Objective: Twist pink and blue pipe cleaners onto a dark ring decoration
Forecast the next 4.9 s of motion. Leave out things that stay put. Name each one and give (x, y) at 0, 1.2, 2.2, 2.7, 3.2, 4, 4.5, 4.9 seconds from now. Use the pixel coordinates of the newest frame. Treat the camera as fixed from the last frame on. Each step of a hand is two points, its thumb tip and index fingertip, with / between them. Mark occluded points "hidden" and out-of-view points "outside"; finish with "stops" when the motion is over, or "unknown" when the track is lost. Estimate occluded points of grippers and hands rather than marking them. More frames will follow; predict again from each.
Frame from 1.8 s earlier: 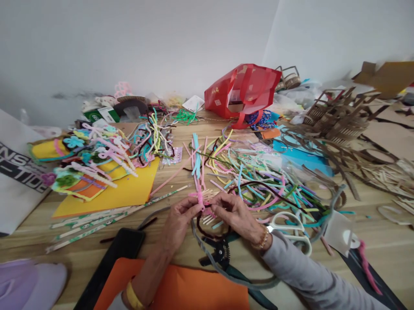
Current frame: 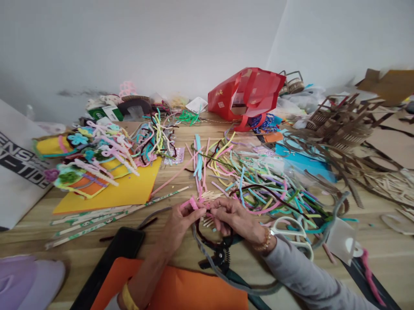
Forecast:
dark pipe cleaner ring with pink twists: (208, 222) (209, 220) (207, 224) (204, 219) (208, 225) (214, 231) (215, 230) (215, 236)
right hand: (211, 209)/(210, 215) (213, 210)/(215, 217) (211, 209)/(216, 218) (211, 213)/(210, 214) (219, 212)/(217, 214) (208, 224)/(203, 208) (217, 220)/(205, 207) (211, 215)/(204, 217)

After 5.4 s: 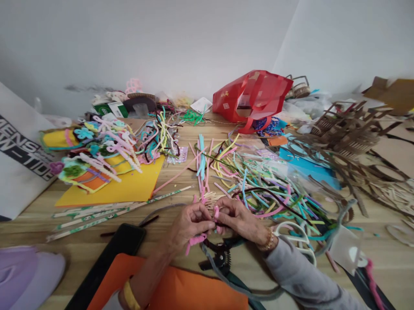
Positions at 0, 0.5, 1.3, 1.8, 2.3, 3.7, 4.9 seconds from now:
dark pipe cleaner ring with pink twists: (216, 231) (216, 235) (213, 230) (219, 219) (217, 217) (213, 225) (217, 221)
left hand: (218, 226)/(210, 223) (219, 224)/(215, 221) (216, 218)/(208, 212) (210, 216)/(213, 206) (211, 212)/(217, 202) (213, 211)/(207, 216) (204, 205)/(206, 208)
right hand: (213, 214)/(215, 217) (211, 216)/(216, 222) (212, 219)/(212, 218) (218, 204)/(220, 210) (216, 203)/(218, 208) (211, 214)/(215, 216) (218, 207)/(221, 212)

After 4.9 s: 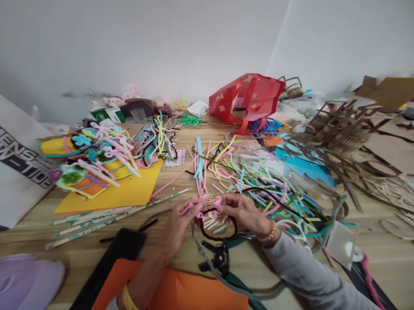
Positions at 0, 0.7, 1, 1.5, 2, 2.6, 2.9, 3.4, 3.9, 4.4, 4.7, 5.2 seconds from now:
dark pipe cleaner ring with pink twists: (215, 222) (217, 242) (217, 243) (211, 232) (205, 225) (212, 230) (209, 229) (206, 223) (208, 226) (208, 224) (211, 224) (213, 225)
left hand: (202, 206)/(204, 209) (214, 227)/(209, 224) (217, 230)/(209, 225) (210, 219)/(208, 211) (209, 214)/(206, 210) (211, 220)/(213, 225) (210, 216)/(207, 217) (209, 211)/(204, 214) (205, 215)/(209, 218) (207, 215)/(208, 211) stops
right hand: (216, 207)/(219, 213) (214, 226)/(212, 226) (213, 230)/(210, 229) (213, 225)/(211, 219) (210, 222)/(208, 219) (210, 212)/(217, 221) (213, 209)/(215, 213) (211, 216)/(203, 210) (211, 216)/(205, 216) (213, 214)/(206, 214) (213, 215)/(207, 214) (213, 212)/(210, 216)

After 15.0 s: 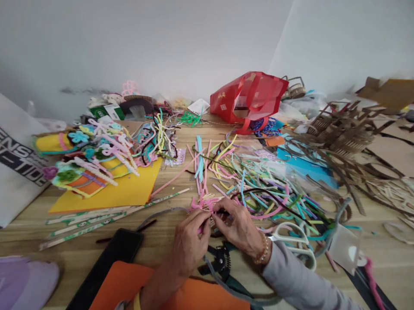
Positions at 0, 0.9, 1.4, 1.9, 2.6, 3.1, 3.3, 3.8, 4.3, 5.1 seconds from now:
left hand: (207, 222)/(215, 216) (210, 218)/(212, 221) (209, 218)/(212, 217) (211, 218)/(208, 215) (206, 220)/(217, 217) (209, 217)/(208, 222) (211, 217)/(208, 222) (210, 219)/(213, 222) (214, 217)/(210, 222) (209, 218)/(209, 210)
right hand: (216, 216)/(213, 214) (217, 217)/(215, 219) (216, 218)/(211, 220) (214, 216)/(212, 215) (210, 219)/(209, 220) (213, 218)/(211, 221) (214, 221)/(210, 224) (212, 212)/(217, 228) (214, 216)/(212, 223) (215, 210)/(214, 217)

